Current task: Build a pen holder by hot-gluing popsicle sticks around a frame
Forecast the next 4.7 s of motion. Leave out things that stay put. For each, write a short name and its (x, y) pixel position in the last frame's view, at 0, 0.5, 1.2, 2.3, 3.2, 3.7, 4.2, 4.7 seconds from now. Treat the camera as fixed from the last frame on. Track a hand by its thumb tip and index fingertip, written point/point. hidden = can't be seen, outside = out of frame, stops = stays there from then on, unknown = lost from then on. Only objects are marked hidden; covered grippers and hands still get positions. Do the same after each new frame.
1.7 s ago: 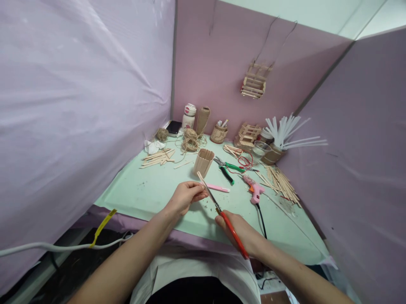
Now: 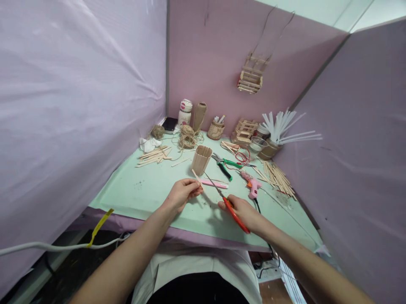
scissors with red and yellow handles: (224, 198) (220, 196) (194, 192) (233, 220) (193, 196) (189, 195) stops
thin wooden popsicle stick: (199, 182) (198, 183) (172, 181) (214, 204) (197, 176) (200, 180) (212, 175) (206, 157)
left hand: (203, 182)/(202, 185) (203, 183)/(201, 186) (174, 171)/(174, 175) (218, 199)/(216, 205) (200, 175)/(195, 175) (202, 178)/(198, 179) (212, 184)/(214, 184) (194, 161)/(197, 148)
right hand: (217, 201)/(228, 208) (213, 199)/(220, 203) (199, 202)/(202, 201) (230, 229)/(230, 238) (199, 202)/(202, 198) (214, 189)/(214, 187) (215, 170)/(211, 168) (216, 158)/(213, 159)

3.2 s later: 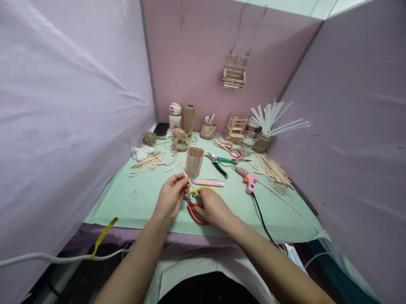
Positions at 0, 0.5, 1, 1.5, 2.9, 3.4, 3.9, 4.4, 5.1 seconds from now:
thin wooden popsicle stick: (188, 179) (192, 183) (204, 176) (197, 159) stops
left hand: (191, 177)/(187, 178) (195, 180)/(191, 182) (205, 185)/(207, 185) (186, 164)/(188, 151) (196, 170)/(198, 160) (195, 170)/(197, 161) (195, 170)/(197, 161) (195, 169)/(198, 159) (194, 169)/(200, 156)
right hand: (196, 205)/(199, 200) (208, 190)/(207, 188) (206, 170)/(203, 169) (206, 159)/(204, 160) (201, 163)/(196, 162) stops

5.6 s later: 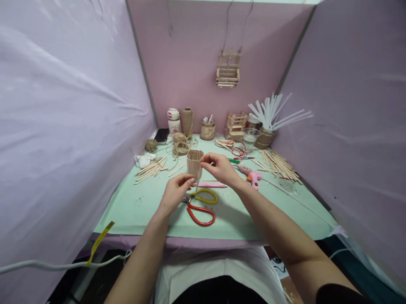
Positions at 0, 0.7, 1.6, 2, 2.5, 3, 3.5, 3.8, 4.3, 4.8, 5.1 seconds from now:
scissors with red and yellow handles: (188, 199) (189, 201) (221, 212) (221, 217) (223, 219) (225, 216) (225, 217) (226, 220) (228, 222) (229, 217) (228, 217)
thin wooden popsicle stick: (199, 176) (179, 193) (191, 194) (191, 195) (192, 197) (193, 196) (195, 198) stops
left hand: (195, 178)/(196, 177) (179, 184)/(177, 186) (197, 197)/(195, 198) (199, 199)/(196, 201) (201, 201)/(198, 202) (202, 200)/(199, 200) (205, 203)/(202, 204) (206, 205)/(203, 206) (209, 204)/(207, 205) (209, 203)/(205, 205) (201, 195)/(197, 199)
right hand: (202, 163)/(200, 164) (199, 209)/(201, 204) (221, 241)/(224, 218) (220, 246)/(232, 230) (222, 240)/(235, 234) (226, 230)/(236, 232) (226, 243)/(239, 233) (224, 248)/(238, 234) (228, 240)/(241, 237) (229, 231)/(240, 233) (229, 229)/(239, 233)

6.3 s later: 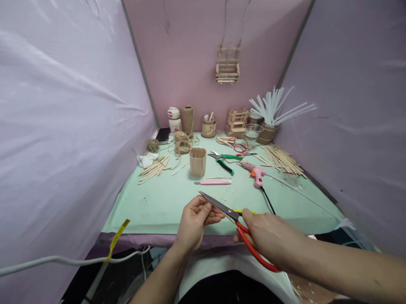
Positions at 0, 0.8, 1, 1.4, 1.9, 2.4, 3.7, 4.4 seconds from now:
scissors with red and yellow handles: (234, 216) (239, 184) (224, 188) (233, 183) (230, 189) (233, 209) (236, 215) (238, 218)
thin wooden popsicle stick: (213, 206) (221, 192) (217, 188) (219, 199) (211, 196) (208, 196) (215, 204) (218, 205)
left hand: (216, 200)/(213, 205) (202, 192)/(203, 193) (202, 192)/(203, 193) (212, 192)/(211, 194) (210, 191)/(208, 194) (206, 188)/(203, 191) (209, 194)/(207, 196) (216, 200)/(214, 201)
right hand: (236, 230)/(247, 229) (233, 195)/(239, 195) (227, 194)/(232, 196) (226, 202)/(233, 199) (224, 209)/(233, 204) (234, 232)/(247, 223) (240, 226)/(249, 230) (239, 229)/(250, 232)

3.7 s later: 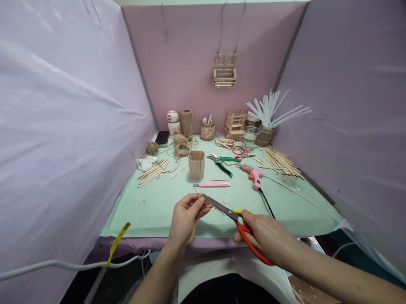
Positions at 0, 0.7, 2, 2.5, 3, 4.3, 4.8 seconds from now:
scissors with red and yellow handles: (234, 217) (237, 220) (237, 219) (241, 209) (241, 196) (230, 214) (232, 216)
left hand: (207, 197)/(205, 198) (214, 202)/(213, 203) (218, 204)/(216, 204) (215, 199)/(212, 202) (207, 193)/(207, 194) (213, 200)/(213, 202) (214, 201)/(213, 204)
right hand: (238, 229)/(247, 232) (238, 232)/(249, 234) (236, 234)/(249, 234) (235, 220)/(245, 224) (225, 211)/(236, 212) (230, 228)/(240, 226) (230, 229)/(241, 230)

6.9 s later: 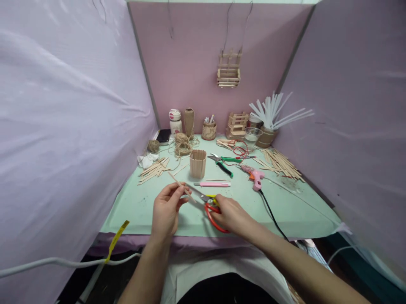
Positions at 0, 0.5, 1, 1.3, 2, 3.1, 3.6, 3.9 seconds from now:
scissors with red and yellow handles: (207, 200) (167, 193) stops
thin wooden popsicle stick: (180, 186) (186, 184) (203, 169) (199, 159) (203, 163) stops
left hand: (186, 186)/(185, 185) (187, 183)/(188, 182) (203, 171)/(206, 170) (193, 164)/(197, 158) (198, 169)/(202, 162) (201, 168)/(200, 167) stops
right hand: (210, 208)/(214, 207) (188, 187)/(186, 191) (203, 159)/(201, 159) (207, 157)/(205, 158) (206, 164)/(202, 165) (207, 164)/(200, 161) (208, 161)/(202, 157) (205, 161)/(199, 161)

